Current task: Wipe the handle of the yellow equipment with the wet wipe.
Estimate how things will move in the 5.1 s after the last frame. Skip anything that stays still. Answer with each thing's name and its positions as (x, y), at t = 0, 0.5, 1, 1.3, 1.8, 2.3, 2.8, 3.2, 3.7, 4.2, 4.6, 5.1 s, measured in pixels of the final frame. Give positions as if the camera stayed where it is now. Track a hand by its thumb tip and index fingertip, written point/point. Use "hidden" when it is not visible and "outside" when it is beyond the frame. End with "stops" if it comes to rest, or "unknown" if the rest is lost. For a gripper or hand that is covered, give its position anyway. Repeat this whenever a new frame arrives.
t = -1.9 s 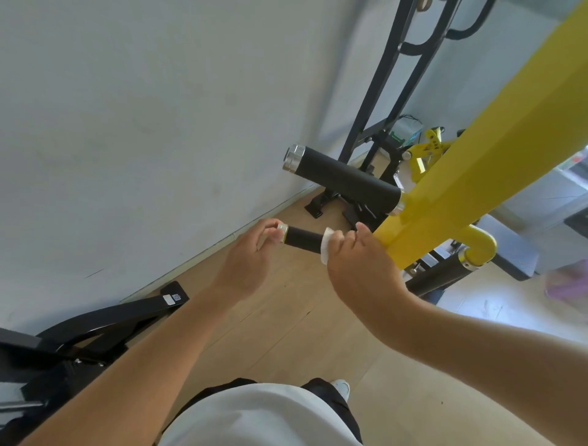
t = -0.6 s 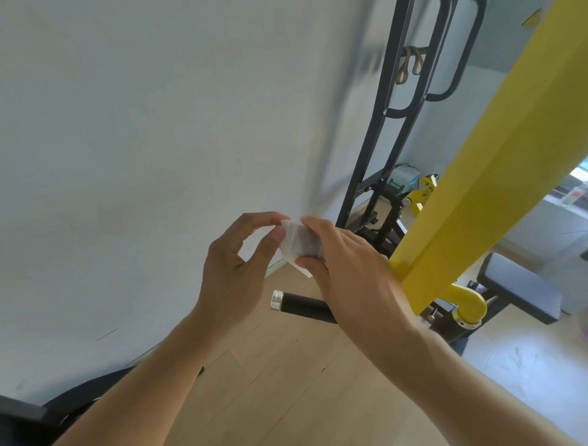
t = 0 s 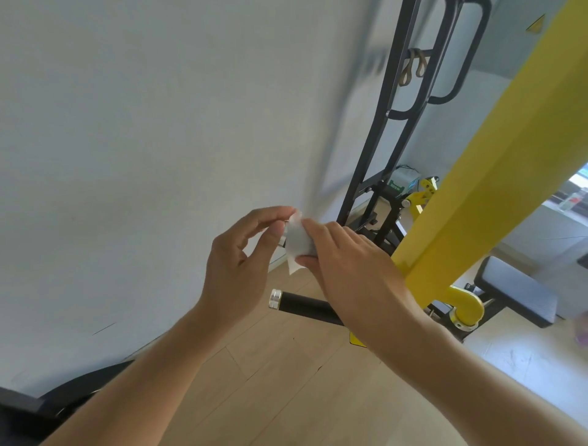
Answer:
white wet wipe: (299, 238) (295, 238) (328, 248) (349, 254) (298, 227) (316, 230) (319, 234) (326, 251) (307, 252) (354, 265) (298, 239) (297, 231)
left hand: (277, 223)/(289, 210) (285, 223)/(298, 205) (292, 223)/(308, 205) (291, 218)/(299, 203) (285, 217)/(299, 203) (298, 215)/(306, 200) (300, 219)/(308, 204) (288, 223)/(296, 207) (285, 226)/(295, 209) (293, 227)/(301, 210) (277, 222)/(288, 209) (283, 221)/(297, 208)
right hand: (298, 268)/(308, 235) (308, 257)/(320, 238) (321, 235)/(330, 225) (359, 259)/(376, 242) (299, 237)/(319, 221) (321, 235)/(340, 216) (320, 254)/(327, 237) (313, 264)/(316, 214) (312, 248)/(308, 212) (361, 282)/(365, 241) (320, 267)/(324, 224) (296, 246)/(318, 225)

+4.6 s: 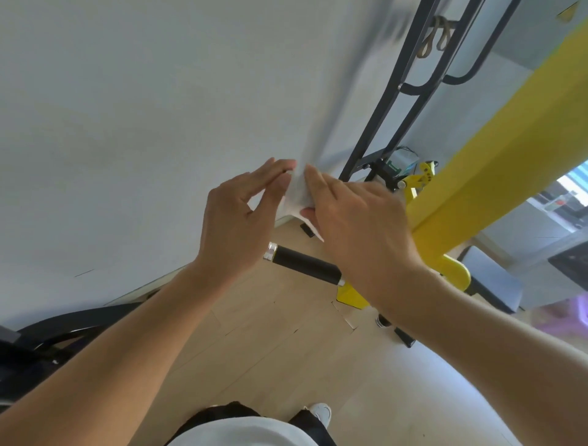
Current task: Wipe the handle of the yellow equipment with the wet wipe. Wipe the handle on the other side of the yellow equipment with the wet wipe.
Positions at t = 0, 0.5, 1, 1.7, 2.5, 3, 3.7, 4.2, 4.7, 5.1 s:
white wet wipe: (298, 196) (297, 187) (390, 350) outside hidden hidden hidden hidden hidden hidden
left hand: (280, 172)/(292, 161) (286, 173)/(302, 160) (329, 300)/(318, 260) unknown
right hand: (317, 227)/(327, 184) (295, 203)/(320, 184) (412, 344)/(392, 332) outside unknown

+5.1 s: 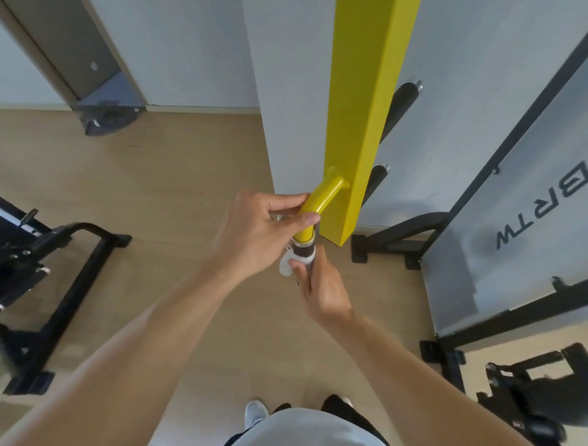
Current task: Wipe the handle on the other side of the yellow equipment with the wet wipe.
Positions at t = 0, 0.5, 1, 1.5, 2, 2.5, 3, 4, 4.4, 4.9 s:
white wet wipe: (294, 260) (299, 253) (312, 243) (303, 252) (298, 280) (296, 278) (314, 253) (316, 285) (246, 277) (280, 148)
left hand: (317, 212)/(313, 195) (311, 211)/(306, 193) (316, 208)/(315, 213) (316, 205)/(314, 205) (317, 208)/(318, 213) (315, 209)/(311, 211) (320, 213)/(314, 218) (320, 230)/(319, 221) (249, 215)/(257, 203) (290, 140)/(300, 143)
right hand: (293, 257)/(296, 245) (290, 251)/(290, 243) (298, 244)/(297, 245) (289, 255)/(285, 244) (292, 280)/(285, 279) (293, 275)/(288, 262) (291, 254)/(289, 243) (301, 288)/(305, 296) (244, 277)/(239, 278) (288, 138)/(276, 138)

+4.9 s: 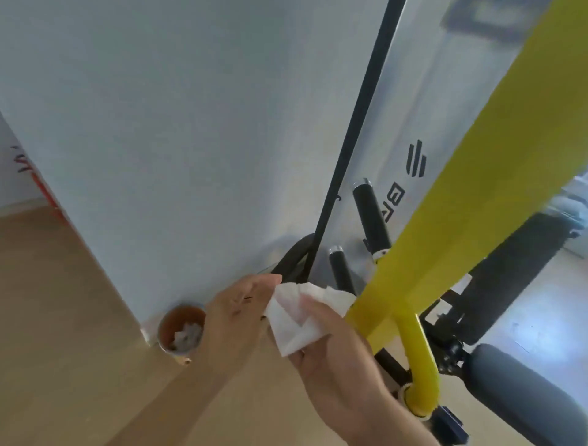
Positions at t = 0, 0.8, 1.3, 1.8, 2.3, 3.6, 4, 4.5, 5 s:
white wet wipe: (301, 315) (347, 209) (348, 209) (359, 221) (358, 240) (356, 238) (354, 248) (323, 225) (366, 248)
left hand: (269, 285)/(281, 282) (352, 183)/(363, 185) (354, 183)/(367, 188) (348, 184)/(358, 189) (339, 177)/(350, 185) (344, 184)/(353, 192) (345, 186)/(351, 193) (344, 183)/(348, 187) (336, 202)/(351, 201)
right hand: (301, 296)/(285, 304) (342, 217)/(377, 194) (341, 200)/(370, 203) (354, 228)/(372, 230) (359, 251)/(369, 256) (369, 243)/(381, 252) (366, 251)/(386, 265) (328, 233)/(342, 221) (362, 245)/(364, 241)

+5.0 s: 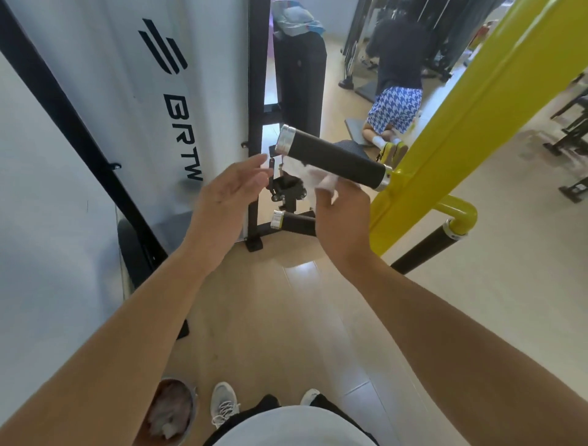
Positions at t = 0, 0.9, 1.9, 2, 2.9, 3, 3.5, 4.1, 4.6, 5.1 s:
white wet wipe: (323, 182) (288, 233) (298, 233) (289, 230) (293, 238) (293, 240) (289, 245) (333, 259) (325, 255) (315, 250)
left hand: (266, 174)/(272, 157) (280, 216)/(287, 211) (285, 219)/(292, 215) (285, 218)/(293, 215) (276, 229)/(282, 221) (274, 229)/(281, 222) (272, 233)/(278, 225) (280, 243)/(286, 238) (275, 237)/(281, 233) (264, 259)/(268, 250)
right hand: (316, 183)/(312, 178) (282, 248)/(293, 211) (301, 230)/(309, 224) (288, 227)/(301, 221) (284, 248)/(288, 225) (286, 246)/(291, 228) (296, 255)/(287, 228) (339, 256)/(345, 250) (342, 257)/(349, 246) (334, 255)/(326, 236)

